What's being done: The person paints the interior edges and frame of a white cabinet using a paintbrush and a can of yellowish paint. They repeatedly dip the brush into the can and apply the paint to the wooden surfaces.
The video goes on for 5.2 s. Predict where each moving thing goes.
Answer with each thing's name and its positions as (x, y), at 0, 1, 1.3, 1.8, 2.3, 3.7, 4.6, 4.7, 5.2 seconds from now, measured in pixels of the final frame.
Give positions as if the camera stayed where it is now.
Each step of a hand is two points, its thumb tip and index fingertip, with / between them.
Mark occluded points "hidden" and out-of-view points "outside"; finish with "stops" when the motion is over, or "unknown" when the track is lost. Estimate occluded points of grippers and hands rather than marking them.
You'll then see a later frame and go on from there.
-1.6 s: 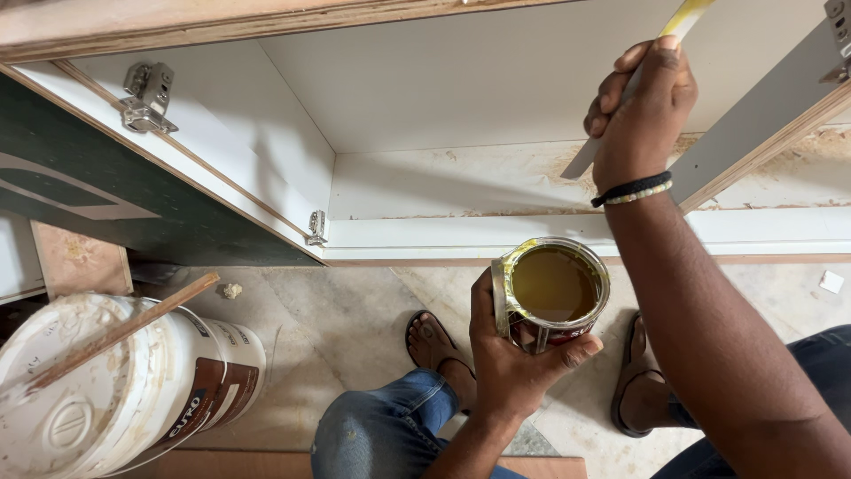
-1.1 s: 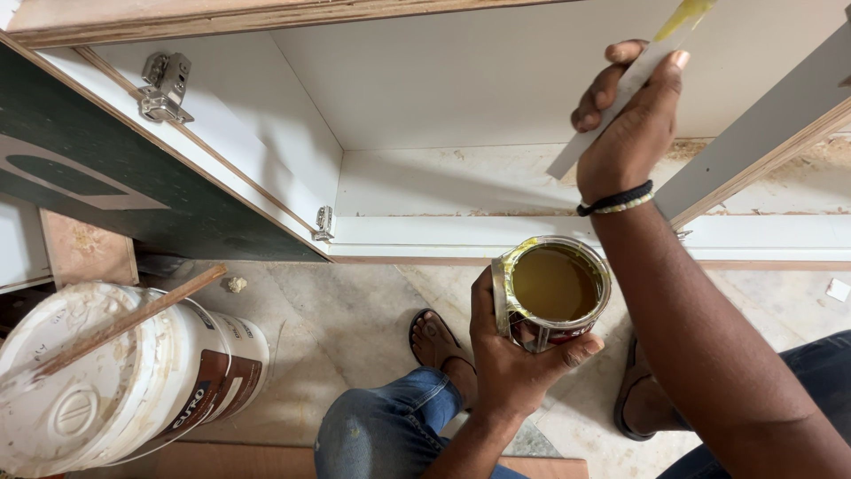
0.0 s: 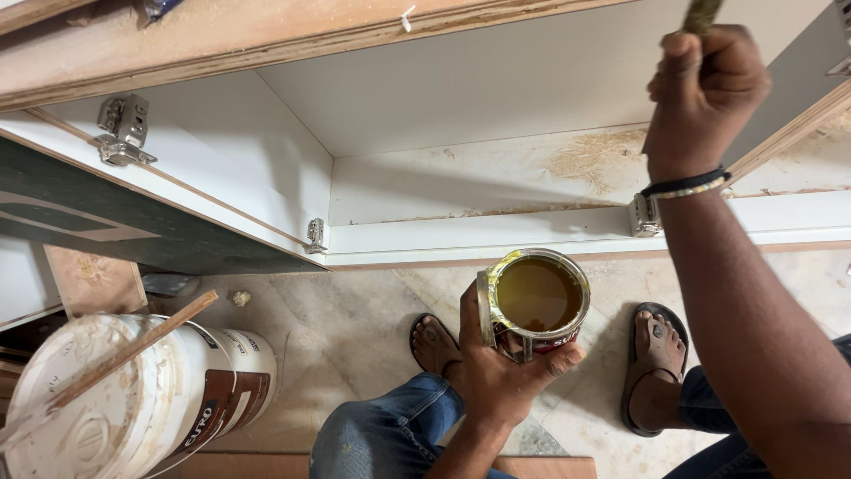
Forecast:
open tin can of yellowish paint with lid: (535, 302) (530, 301) (522, 304) (515, 308) (514, 308) (556, 303) (542, 304) (538, 304) (528, 305)
flat applicator strip: (679, 67) (676, 81) (627, 87) (576, 100) (547, 102) (591, 87) (648, 80) (659, 72) (611, 64)
left hand: (572, 354)/(515, 274) (571, 352)/(514, 271) (563, 356)/(501, 272) (552, 364)/(497, 275) (551, 364)/(491, 276) (598, 363)/(529, 272) (581, 356)/(519, 274) (580, 358)/(518, 275) (571, 357)/(512, 275)
right hand: (684, 30)/(676, 52) (718, 28)/(683, 48) (658, 36)/(629, 55) (595, 42)/(571, 61) (571, 65)/(538, 72) (575, 58)/(578, 67) (640, 63)/(641, 70) (656, 57)/(654, 64) (592, 59)/(593, 46)

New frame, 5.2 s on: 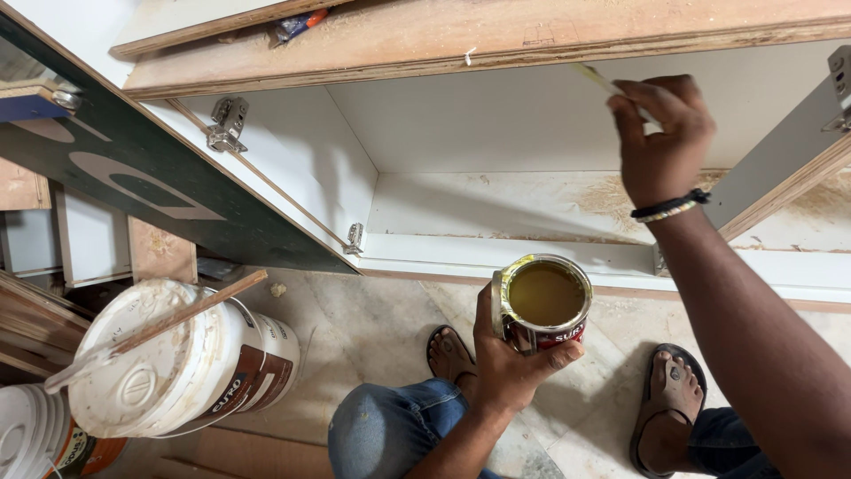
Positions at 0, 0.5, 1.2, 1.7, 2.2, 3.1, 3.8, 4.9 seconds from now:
open tin can of yellowish paint with lid: (541, 302) (546, 307) (542, 303) (523, 298) (555, 302) (566, 318) (536, 309) (547, 327)
flat applicator strip: (636, 108) (644, 227) (678, 227) (679, 205) (632, 287) (650, 291) (643, 313) (630, 330)
left hand: (575, 348)/(531, 278) (577, 350)/(524, 282) (581, 347)/(521, 278) (557, 339)/(509, 283) (613, 313)/(578, 249) (578, 361)/(558, 278) (553, 353)/(507, 277) (560, 371)/(522, 287)
right hand: (619, 102)/(620, 91) (629, 243)/(636, 205) (678, 254)/(679, 203) (663, 235)/(688, 186) (646, 305)/(631, 264) (669, 318)/(659, 293) (666, 323)/(666, 312) (643, 353)/(632, 322)

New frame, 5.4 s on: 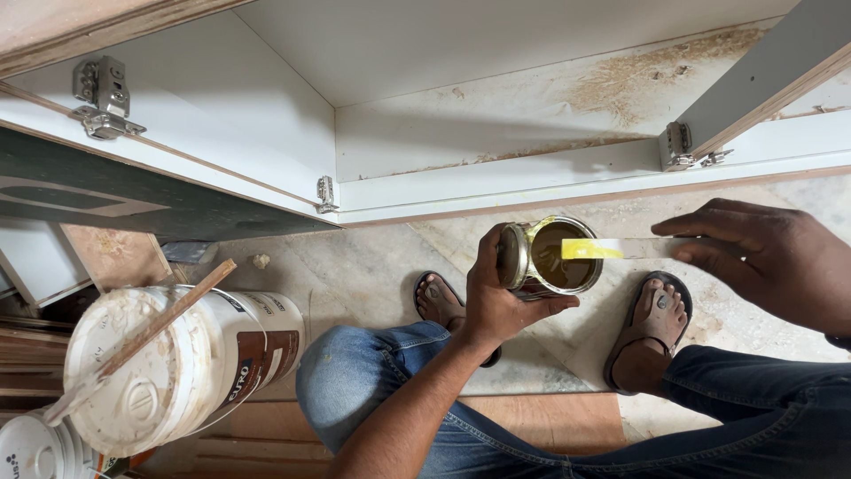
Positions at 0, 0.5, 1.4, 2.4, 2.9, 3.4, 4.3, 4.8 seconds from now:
open tin can of yellowish paint with lid: (552, 258) (553, 257) (540, 256) (448, 273) (449, 262) (441, 250) (406, 246) (424, 246)
flat applicator strip: (645, 249) (646, 245) (635, 223) (565, 61) (479, 22) (511, 47) (466, 55) (486, 61)
left hand: (576, 304)/(516, 226) (575, 305)/(517, 226) (567, 304)/(507, 225) (485, 325)/(413, 243) (477, 301)/(418, 232) (478, 290)/(411, 220) (443, 277)/(390, 228) (459, 284)/(394, 223)
right hand: (674, 258)/(664, 234) (682, 275)/(658, 231) (660, 248)/(654, 218) (584, 39)/(525, 44) (480, 4)/(466, 14) (501, 20)/(489, 38) (459, 33)/(447, 48) (480, 49)/(467, 62)

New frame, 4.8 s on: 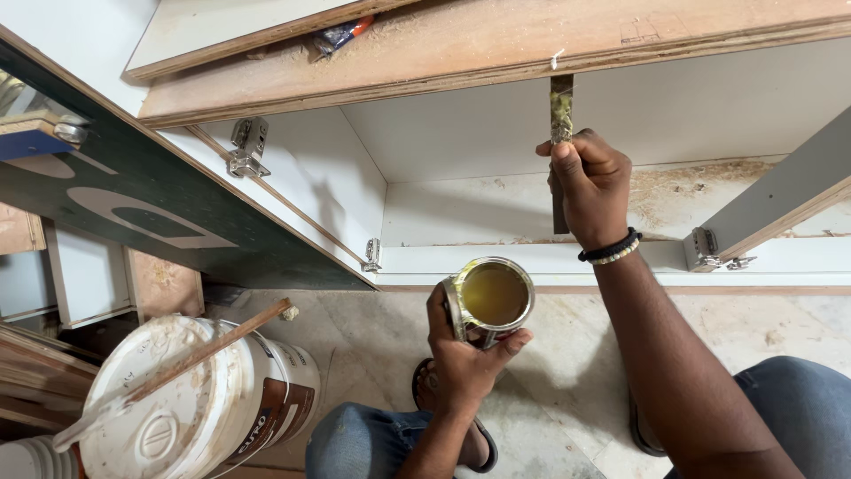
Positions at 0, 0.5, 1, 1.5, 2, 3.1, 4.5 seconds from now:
open tin can of yellowish paint with lid: (489, 299) (493, 303) (504, 304) (488, 316) (475, 318) (423, 306) (417, 315)
flat applicator strip: (561, 154) (570, 140) (656, 128) (630, 135) (591, 138) (511, 137) (492, 147)
left hand: (525, 336)/(460, 278) (529, 339)/(463, 281) (537, 344)/(471, 280) (520, 353)/(458, 293) (506, 357)/(443, 297) (462, 338)/(395, 286) (453, 343)/(393, 293)
right hand: (559, 145)/(544, 154) (570, 137)/(552, 143) (670, 110)/(632, 113) (653, 103)/(608, 130) (610, 107)/(569, 135) (521, 126)/(485, 101) (501, 118)/(477, 128)

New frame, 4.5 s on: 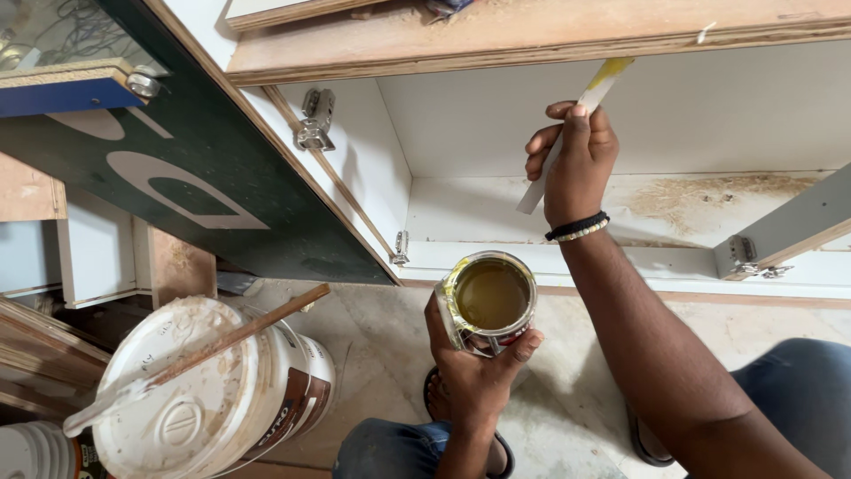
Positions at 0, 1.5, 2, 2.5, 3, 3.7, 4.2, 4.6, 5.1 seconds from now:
open tin can of yellowish paint with lid: (488, 301) (495, 292) (496, 292) (487, 300) (492, 298) (502, 301) (486, 319) (514, 312) (560, 323)
flat applicator strip: (568, 134) (583, 135) (541, 141) (508, 130) (495, 148) (597, 108) (586, 185) (630, 207) (661, 281)
left hand: (533, 330)/(458, 279) (541, 319)/(470, 270) (542, 320)/(469, 267) (530, 331)/(461, 275) (532, 329)/(463, 273) (544, 339)/(474, 277) (533, 353)/(462, 294) (556, 348)/(479, 294) (593, 366)/(510, 294)
right hand: (583, 105)/(553, 115) (589, 108)/(572, 119) (542, 114)/(526, 125) (502, 108)/(484, 113) (480, 150)/(477, 156) (583, 106)/(584, 88) (595, 202)/(590, 170) (639, 220)/(625, 219) (682, 299)/(648, 278)

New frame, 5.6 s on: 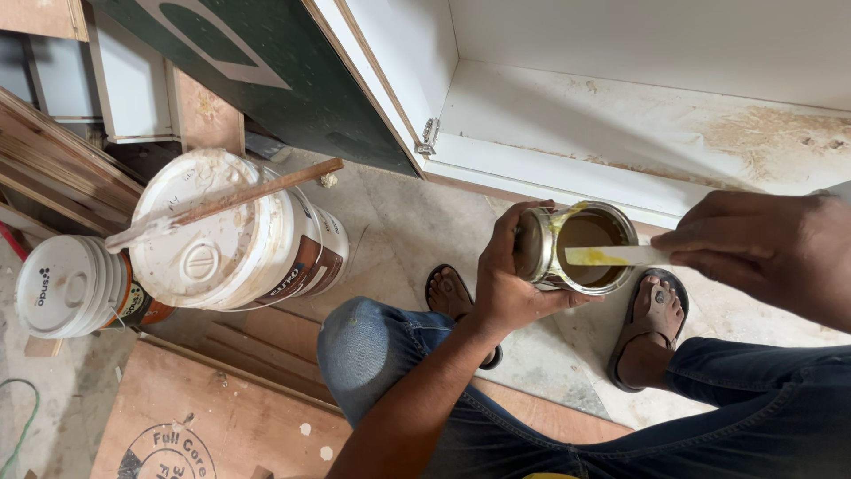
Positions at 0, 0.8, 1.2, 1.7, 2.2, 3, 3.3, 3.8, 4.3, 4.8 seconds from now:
open tin can of yellowish paint with lid: (578, 247) (570, 242) (568, 239) (568, 240) (566, 236) (544, 230) (481, 202) stops
flat applicator strip: (652, 255) (676, 216) (669, 216) (695, 199) (696, 131) outside outside outside outside outside
left hand: (595, 294)/(537, 203) (590, 293)/(525, 199) (590, 290)/(523, 198) (588, 293)/(526, 198) (587, 291)/(522, 194) (569, 286)/(503, 199) (522, 246)/(439, 180) (519, 244)/(449, 183) (512, 244)/(450, 176) (515, 238)/(447, 172)
right hand: (672, 265)/(655, 244) (705, 213)/(676, 212) (704, 234)/(684, 225) (703, 225)/(680, 219) (711, 142)/(670, 149) outside outside outside outside outside

